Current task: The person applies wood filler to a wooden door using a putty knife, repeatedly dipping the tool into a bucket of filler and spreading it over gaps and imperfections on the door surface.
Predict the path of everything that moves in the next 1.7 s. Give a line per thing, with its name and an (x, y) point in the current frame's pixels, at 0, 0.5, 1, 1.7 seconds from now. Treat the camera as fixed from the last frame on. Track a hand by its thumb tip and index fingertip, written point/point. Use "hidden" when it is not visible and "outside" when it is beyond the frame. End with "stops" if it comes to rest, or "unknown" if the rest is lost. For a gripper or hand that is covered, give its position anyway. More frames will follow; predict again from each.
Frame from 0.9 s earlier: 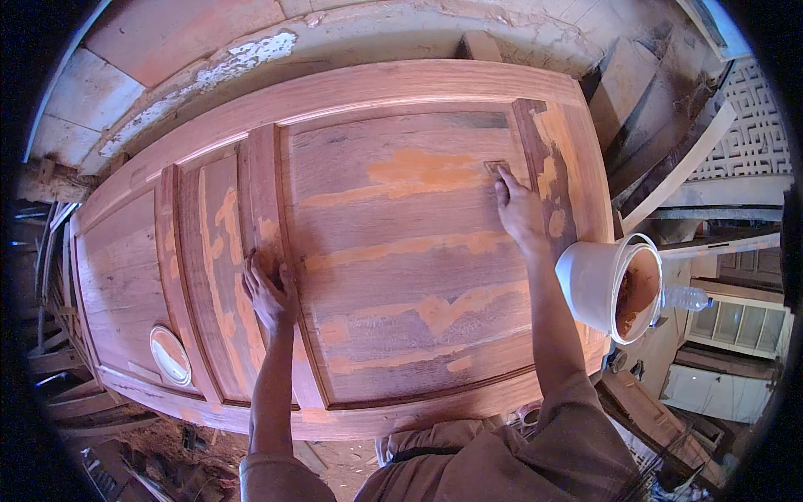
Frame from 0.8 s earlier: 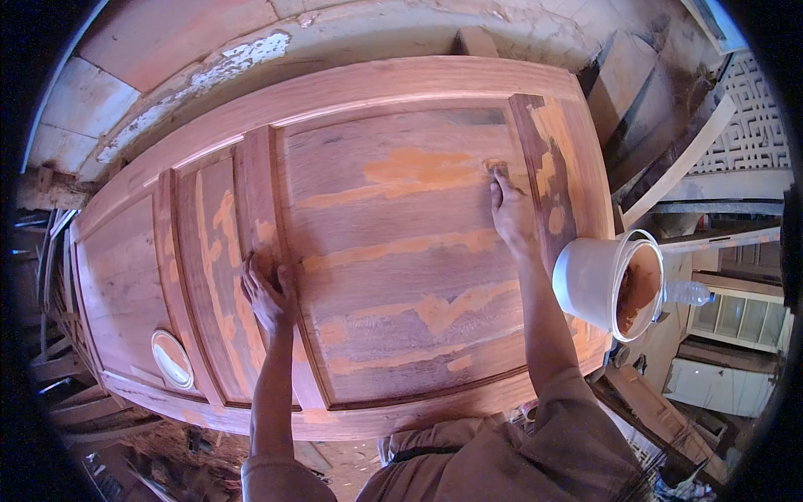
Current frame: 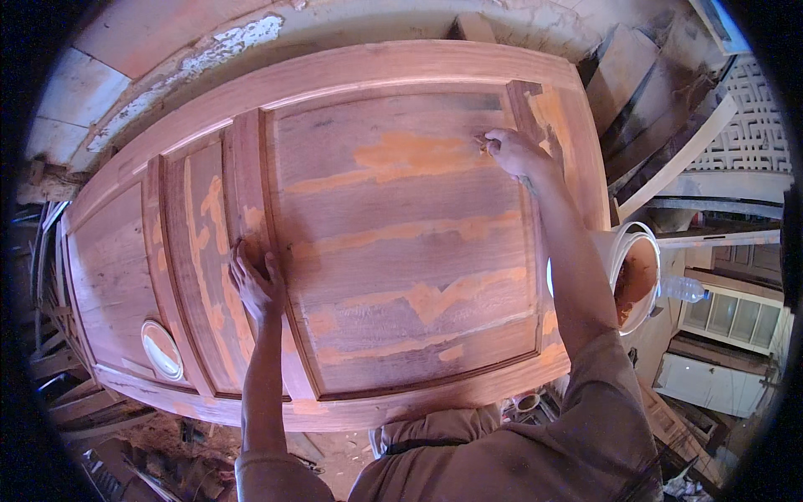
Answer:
putty knife: (487, 144) (514, 158) (503, 168) (449, 300)
right hand: (491, 143)/(488, 140) (513, 159)/(508, 154) (509, 165)/(510, 159) (462, 270)/(447, 288)

